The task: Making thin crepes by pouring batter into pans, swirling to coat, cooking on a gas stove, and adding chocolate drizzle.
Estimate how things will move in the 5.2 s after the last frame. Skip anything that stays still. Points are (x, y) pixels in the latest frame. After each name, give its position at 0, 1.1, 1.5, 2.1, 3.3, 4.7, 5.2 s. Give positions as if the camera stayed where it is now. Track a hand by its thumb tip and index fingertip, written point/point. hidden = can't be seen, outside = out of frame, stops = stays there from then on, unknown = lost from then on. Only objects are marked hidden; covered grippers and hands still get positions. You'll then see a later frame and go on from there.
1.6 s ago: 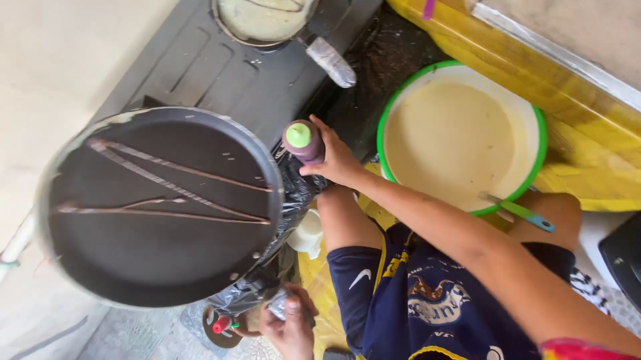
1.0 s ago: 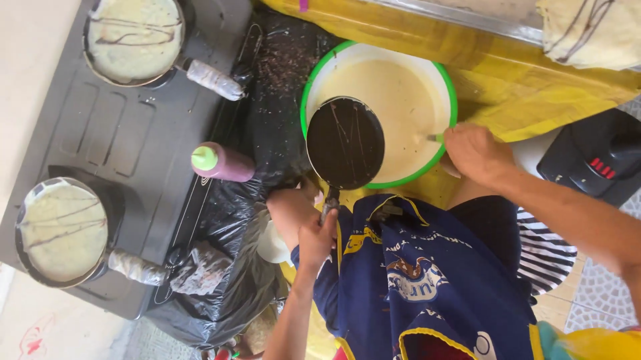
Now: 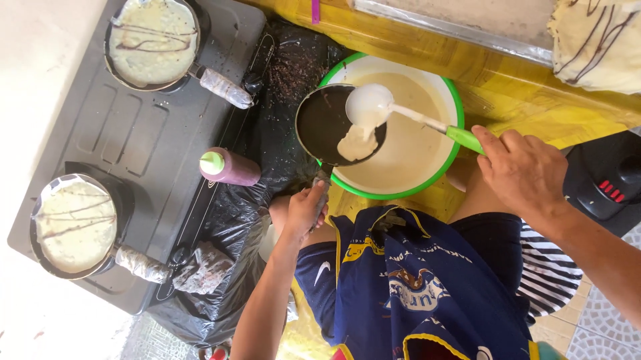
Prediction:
black crepe pan with wrapped handle: (339, 126) (393, 140) (400, 126) (365, 124) (373, 122) (78, 217) (81, 232)
black crepe pan with wrapped handle: (74, 226) (74, 226) (74, 226) (74, 226) (74, 226) (262, 108) outside
ladle with green handle: (426, 122) (430, 129) (466, 115) (460, 126) (417, 181) hidden (444, 189)
left hand: (322, 182)/(325, 201) (365, 185)/(358, 205) (364, 197)/(360, 214) (345, 189)/(332, 206) (332, 189)/(320, 203) (144, 247)/(167, 235) unknown
right hand: (487, 151)/(477, 131) (469, 163)/(474, 143) (509, 164)/(511, 139) (502, 163)/(504, 143) (427, 202)/(429, 176) (367, 173)/(344, 178) (599, 97)/(607, 81)

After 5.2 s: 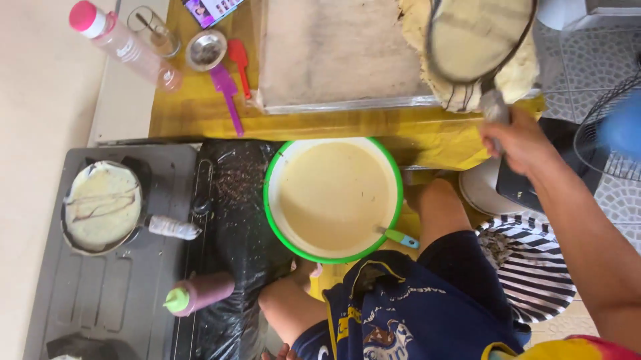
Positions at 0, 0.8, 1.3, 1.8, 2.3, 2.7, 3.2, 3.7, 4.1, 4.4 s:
black crepe pan with wrapped handle: (481, 30) (374, 47) outside outside (329, 243) (330, 239) outside (248, 284) (306, 249) (305, 222)
chocolate squeeze bottle with green cap: (201, 292) (201, 292) (210, 282) (220, 272) (359, 223) (416, 241) (217, 286) (203, 296) stops
ladle with green handle: (393, 235) (393, 235) (393, 235) (393, 235) (393, 235) (393, 235) (396, 219) (399, 206) (401, 198) (411, 177)
right hand: (481, 129)/(483, 112) (417, 135)/(423, 135) outside (213, 287)/(215, 248) (367, 253)/(360, 219) (399, 259)/(399, 223) (227, 310)/(211, 271) (345, 244)/(347, 231) (410, 208)/(413, 207) (448, 183)/(440, 179)

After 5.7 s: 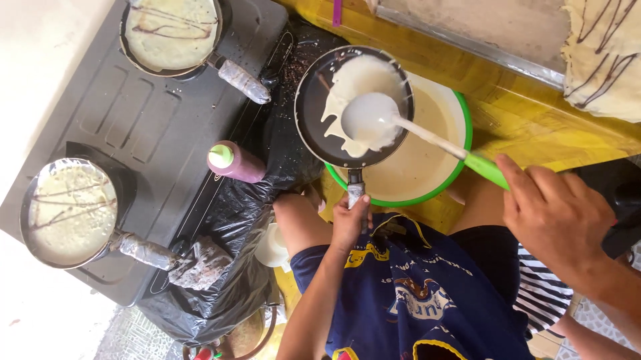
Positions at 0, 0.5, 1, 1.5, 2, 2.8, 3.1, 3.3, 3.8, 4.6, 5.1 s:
black crepe pan with wrapped handle: (354, 106) (404, 163) (418, 149) (375, 138) (378, 141) (358, 145) (328, 98) (208, 32) (171, 33) stops
black crepe pan with wrapped handle: (171, 28) (171, 28) (171, 28) (171, 28) (171, 28) (171, 28) (168, 11) outside (460, 74) (631, 4) (306, 96)
ladle with green handle: (441, 143) (444, 151) (484, 145) (464, 166) (432, 187) (441, 192) (445, 194) stops
left hand: (368, 197)/(364, 206) (379, 203)/(367, 220) (386, 223)/(370, 235) (347, 200)/(327, 205) (332, 198)/(321, 208) (356, 210)/(344, 223) (328, 181)/(334, 197) (255, 106)/(268, 120) (198, 98)/(247, 85) (350, 195)/(374, 205) (416, 204)/(402, 190)
right hand: (520, 174)/(495, 160) (499, 189)/(490, 160) (541, 191)/(532, 162) (498, 193)/(496, 172) (452, 206)/(448, 193) (258, 78)/(270, 68) (206, 62)/(209, 75) (303, 31)/(283, 39) (520, 162)/(482, 146) (631, 118)/outside (402, 176)/(379, 194)

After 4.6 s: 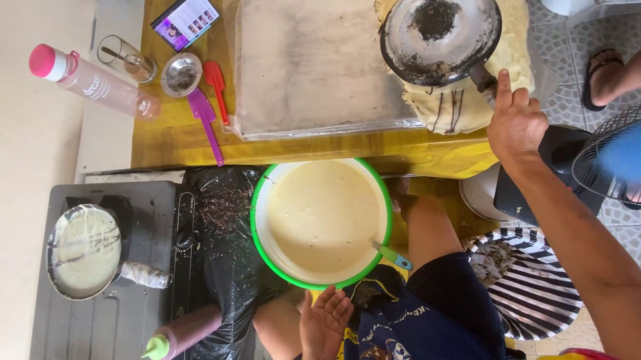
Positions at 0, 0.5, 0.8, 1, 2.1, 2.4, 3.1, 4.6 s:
black crepe pan with wrapped handle: (441, 32) (207, 254) outside outside (312, 268) (244, 280) (215, 308) (279, 241)
chocolate squeeze bottle with green cap: (185, 331) (185, 331) (184, 329) (183, 328) (395, 279) (300, 249) (187, 323) (187, 323)
ladle with green handle: (389, 253) (389, 253) (389, 253) (389, 253) (389, 253) (389, 253) (389, 253) (336, 214)
left hand: (307, 292)/(334, 288) (338, 310)/(328, 293) outside outside (343, 337)/(341, 352) outside outside (286, 305)/(302, 315)
right hand: (507, 110)/(506, 72) (326, 275)/(316, 299) (236, 315)/(233, 290) (196, 347)/(185, 298) (385, 284)/(381, 240) (298, 262)/(293, 204) (320, 269)/(320, 262) (388, 223)/(366, 219)

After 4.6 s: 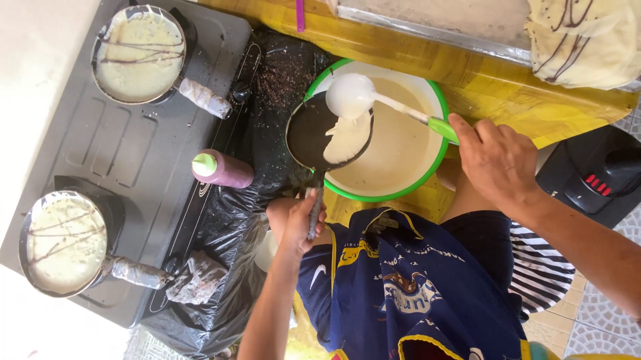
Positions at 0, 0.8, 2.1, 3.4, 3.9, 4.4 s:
black crepe pan with wrapped handle: (64, 243) (64, 243) (64, 243) (64, 243) (64, 243) outside
black crepe pan with wrapped handle: (330, 131) (376, 135) (385, 107) (374, 117) (381, 135) (136, 142)
ladle with green handle: (411, 113) (412, 130) (448, 136) (422, 181) (437, 190) (437, 190)
left hand: (315, 193)/(324, 209) (355, 184)/(355, 204) (380, 207)/(370, 220) (333, 198)/(316, 206) (377, 200)/(379, 204) (201, 228)/(211, 229)
right hand: (470, 131)/(451, 118) (471, 158)/(457, 138) (521, 173)/(499, 147) (434, 189)/(435, 183) (158, 258)/(177, 255) (112, 274)/(103, 279)

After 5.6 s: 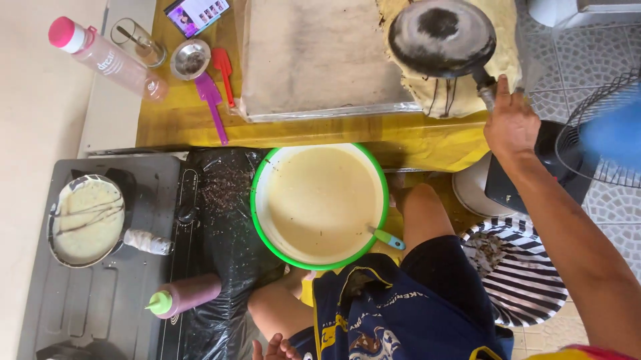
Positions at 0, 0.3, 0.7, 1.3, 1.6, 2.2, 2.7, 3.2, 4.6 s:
black crepe pan with wrapped handle: (442, 38) (440, 31) (386, 30) outside outside (301, 252) (272, 248) outside (294, 215)
chocolate squeeze bottle with green cap: (186, 294) (186, 294) (186, 294) (186, 294) (168, 297) (305, 242) (343, 249) (176, 307) (180, 302)
ladle with green handle: (384, 236) (384, 236) (384, 236) (384, 236) (384, 236) (384, 236) (384, 236) (384, 236) (362, 200)
left hand: (254, 341)/(280, 335) (259, 340)/(282, 339) (286, 306)/(310, 306) outside outside (329, 324)/(333, 340) (305, 329)/(312, 344) outside (291, 272)/(293, 294)
right hand: (498, 112)/(503, 74) (499, 105)/(499, 71) (435, 111)/(447, 81) (236, 293)/(236, 280) (184, 311)/(178, 267) (324, 259)/(314, 220) (338, 262)/(330, 214) (195, 320)/(181, 285) (410, 214)/(395, 192)

